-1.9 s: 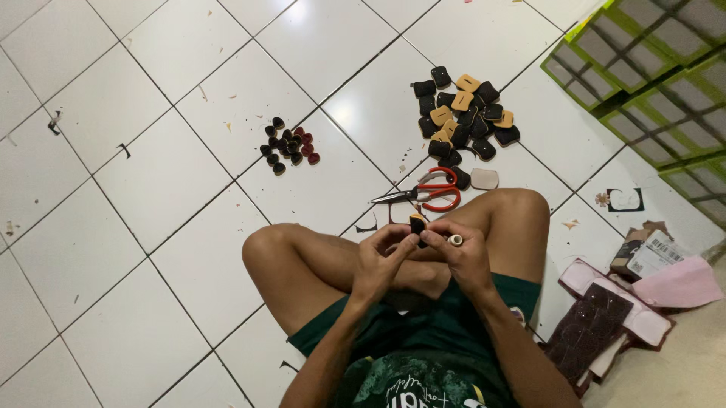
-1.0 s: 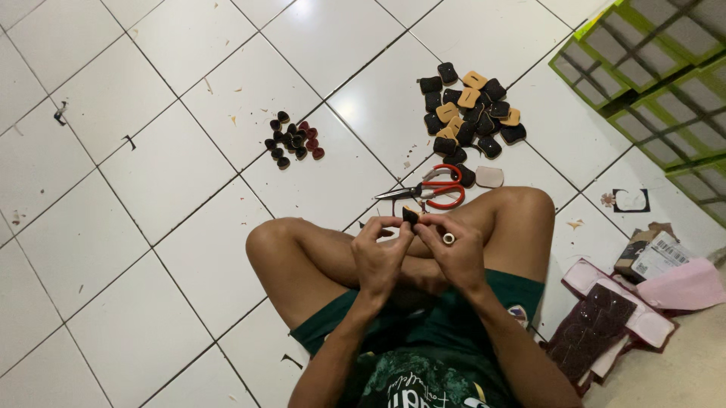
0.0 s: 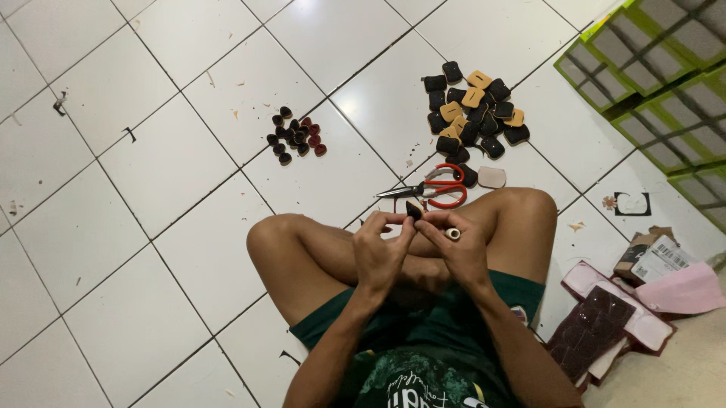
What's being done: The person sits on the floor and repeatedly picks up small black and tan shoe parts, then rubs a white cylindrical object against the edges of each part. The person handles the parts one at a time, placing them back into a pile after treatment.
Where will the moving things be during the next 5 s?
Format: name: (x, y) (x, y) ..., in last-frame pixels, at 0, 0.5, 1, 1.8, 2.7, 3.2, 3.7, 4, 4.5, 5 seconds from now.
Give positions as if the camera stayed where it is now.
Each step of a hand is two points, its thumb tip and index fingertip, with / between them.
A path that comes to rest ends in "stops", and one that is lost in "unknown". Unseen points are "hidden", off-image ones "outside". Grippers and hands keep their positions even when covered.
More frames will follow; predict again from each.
black and tan bow-shaped shoe part: (414, 213) (417, 229) (418, 220) (416, 234) (425, 243) (423, 219) (418, 221) (411, 219) (409, 218) (417, 228)
left hand: (411, 220)/(406, 217) (413, 234)/(413, 230) (416, 228)/(413, 219) (410, 238)/(404, 232) (417, 260)/(425, 242) (420, 233)/(420, 227) (418, 234)/(411, 226) (409, 226)/(402, 222) (408, 225)/(398, 221) (413, 233)/(412, 234)
right hand: (421, 226)/(421, 217) (425, 234)/(417, 224) (424, 226)/(420, 217) (417, 246)/(413, 222) (429, 244)/(426, 231) (431, 227)/(437, 213) (426, 229)/(427, 222) (423, 227)/(421, 217) (420, 231)/(419, 222) (424, 237)/(416, 224)

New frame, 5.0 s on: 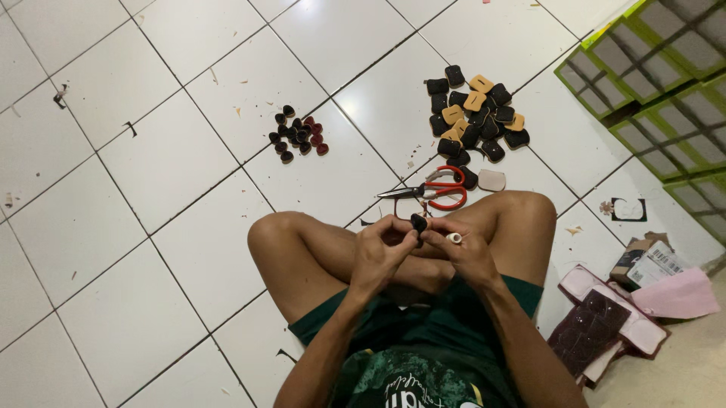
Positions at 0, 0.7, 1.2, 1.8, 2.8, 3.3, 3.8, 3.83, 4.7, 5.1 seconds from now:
black and tan bow-shaped shoe part: (419, 227) (425, 223) (417, 236) (430, 241) (420, 249) (419, 251) (453, 250) (460, 249) (411, 222) (415, 222)
white cylindrical thread spool: (454, 238) (458, 233) (453, 249) (464, 256) (460, 256) (500, 212) (505, 219) (505, 219) (552, 205) (466, 272)
left hand: (414, 231)/(413, 232) (426, 241)/(423, 232) (420, 245)/(407, 233) (417, 253)/(420, 227) (423, 255)/(416, 237) (414, 258)/(417, 250) (445, 257)/(444, 246) (450, 255)/(450, 243) (403, 229)/(408, 230) (415, 229)/(411, 215)
right hand: (425, 236)/(417, 223) (438, 231)/(432, 225) (429, 255)/(427, 215) (434, 247)/(437, 230) (430, 257)/(430, 237) (495, 186)/(470, 198) (498, 192)/(465, 199) (500, 192)/(467, 198) (550, 179)/(527, 182) (439, 279)/(429, 275)

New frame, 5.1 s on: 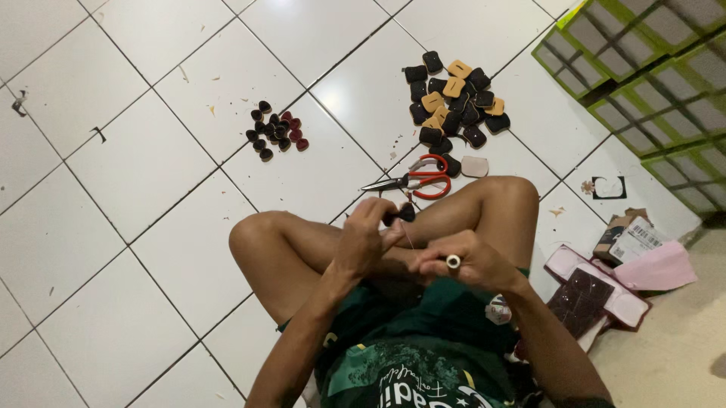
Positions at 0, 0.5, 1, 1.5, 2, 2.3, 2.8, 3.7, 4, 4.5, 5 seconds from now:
black and tan bow-shaped shoe part: (399, 214) (392, 206) (383, 203) (419, 241) (411, 239) (404, 238) (409, 223) (388, 213) (385, 213) (419, 245) (410, 242)
white cylindrical thread spool: (453, 262) (432, 229) (437, 247) (432, 220) (443, 237) (445, 210) (447, 232) (428, 249) (434, 252) (438, 225) (440, 247)
left hand: (399, 222)/(394, 207) (392, 212)/(391, 205) (372, 203)/(376, 211) (417, 246)/(415, 245) (411, 244)/(410, 229) (404, 246)/(400, 231) (408, 227)/(406, 218) (374, 212)/(386, 221) (374, 213)/(381, 220) (416, 251)/(413, 233) (414, 246)/(412, 229)
right hand: (426, 271)/(416, 267) (409, 225)/(403, 214) (412, 238)/(411, 228) (424, 220)/(415, 209) (432, 238)/(422, 224) (430, 207)/(427, 199) (436, 230)/(423, 215) (408, 243)/(407, 233) (412, 247)/(412, 236) (423, 229)/(417, 214) (424, 243)/(419, 233)

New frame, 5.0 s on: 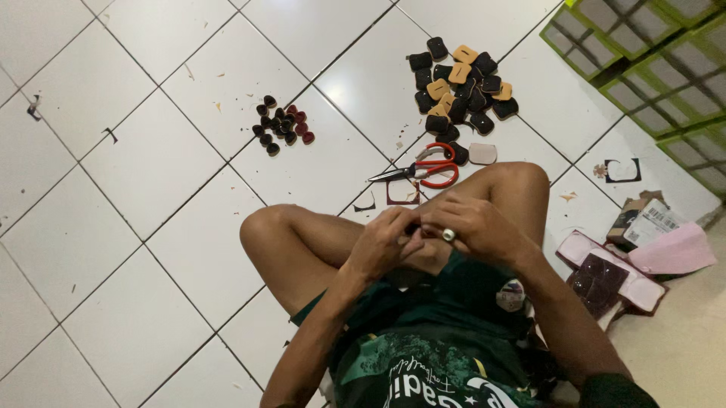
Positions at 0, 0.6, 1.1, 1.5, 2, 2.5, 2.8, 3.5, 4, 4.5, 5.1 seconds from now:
black and tan bow-shaped shoe part: (419, 230) (418, 234) (391, 221) (408, 217) (384, 198) (402, 208) (408, 229) (388, 193) (407, 205) (405, 207) (408, 220)
white cylindrical thread spool: (448, 235) (438, 232) (443, 256) (450, 197) (396, 210) (406, 204) (402, 244) (447, 232) (435, 217) (432, 201) (430, 205)
left hand: (423, 234)/(420, 217) (420, 241)/(421, 220) (398, 223)/(388, 216) (404, 230)/(384, 188) (381, 205)/(356, 169) (398, 221)/(396, 182) (403, 240)/(405, 184) (391, 201)/(374, 200) (404, 214)/(391, 206) (411, 215)/(401, 198) (396, 213)/(401, 209)
right hand: (433, 231)/(427, 221) (437, 229)/(420, 216) (419, 245)/(426, 244) (431, 189)/(434, 198) (405, 218)/(403, 203) (410, 215)/(410, 201) (409, 252)/(399, 229) (432, 223)/(416, 231) (416, 212)/(411, 207) (413, 201)/(407, 192) (409, 211)/(407, 199)

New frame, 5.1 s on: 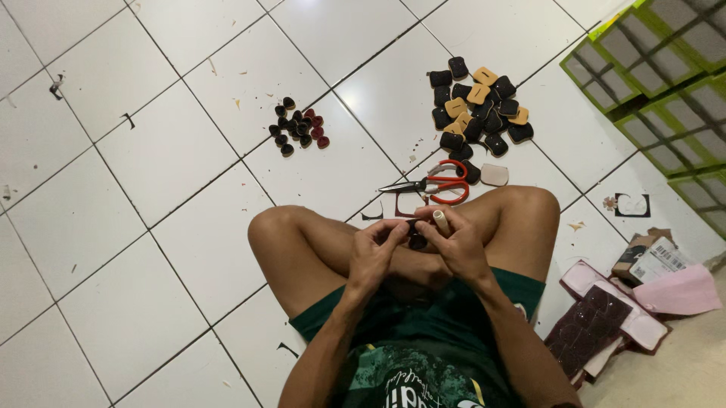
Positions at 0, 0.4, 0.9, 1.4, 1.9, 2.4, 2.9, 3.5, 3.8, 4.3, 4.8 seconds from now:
black and tan bow-shaped shoe part: (416, 233) (404, 214) (408, 232) (345, 175) (282, 112) stops
white cylindrical thread spool: (440, 221) (437, 220) (433, 228) (435, 218) (420, 231) (443, 222) (470, 198) (471, 232) (474, 239) (464, 243) (462, 243)
black and tan shoe part: (451, 142) (451, 142) (451, 142) (451, 142) (451, 142) (452, 142) (436, 182) (425, 216) (424, 225) (419, 232) (423, 226)
left hand: (406, 226)/(411, 223) (394, 220)/(393, 214) (403, 225)/(405, 221) (338, 159)/(339, 157) (284, 92)/(273, 96) (452, 145)/(450, 125) (435, 189)/(437, 174) (423, 230)/(419, 218) (419, 234)/(404, 216) (416, 236)/(397, 220) (420, 235)/(406, 207)
right hand: (419, 226)/(417, 213) (415, 221)/(415, 214) (416, 228)/(412, 215) (418, 219)/(414, 207) (401, 227)/(401, 223) (427, 206)/(422, 230) (445, 191)/(452, 172) (441, 225)/(444, 216) (443, 232)/(443, 224) (433, 241)/(432, 226) (434, 235)/(429, 231)

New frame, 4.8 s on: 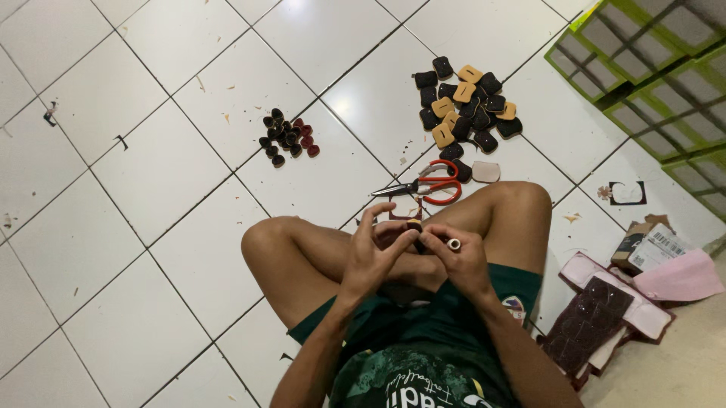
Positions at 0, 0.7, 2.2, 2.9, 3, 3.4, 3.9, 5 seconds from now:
white cylindrical thread spool: (454, 244) (444, 242) (448, 231) (437, 252) (439, 252) (447, 246) (453, 237) (445, 241)
left hand: (410, 238)/(395, 211) (402, 229)/(396, 225) (412, 237)/(407, 228) (408, 245)/(403, 235) (412, 249)/(406, 235) (408, 252)/(406, 235) (413, 252)/(416, 238) (403, 228)/(397, 223)
right hand: (425, 237)/(420, 233) (417, 232)/(417, 220) (420, 226)/(416, 219) (413, 246)/(415, 230) (415, 246)/(419, 230) (420, 246)/(420, 226) (427, 242)/(430, 232) (416, 232)/(415, 223)

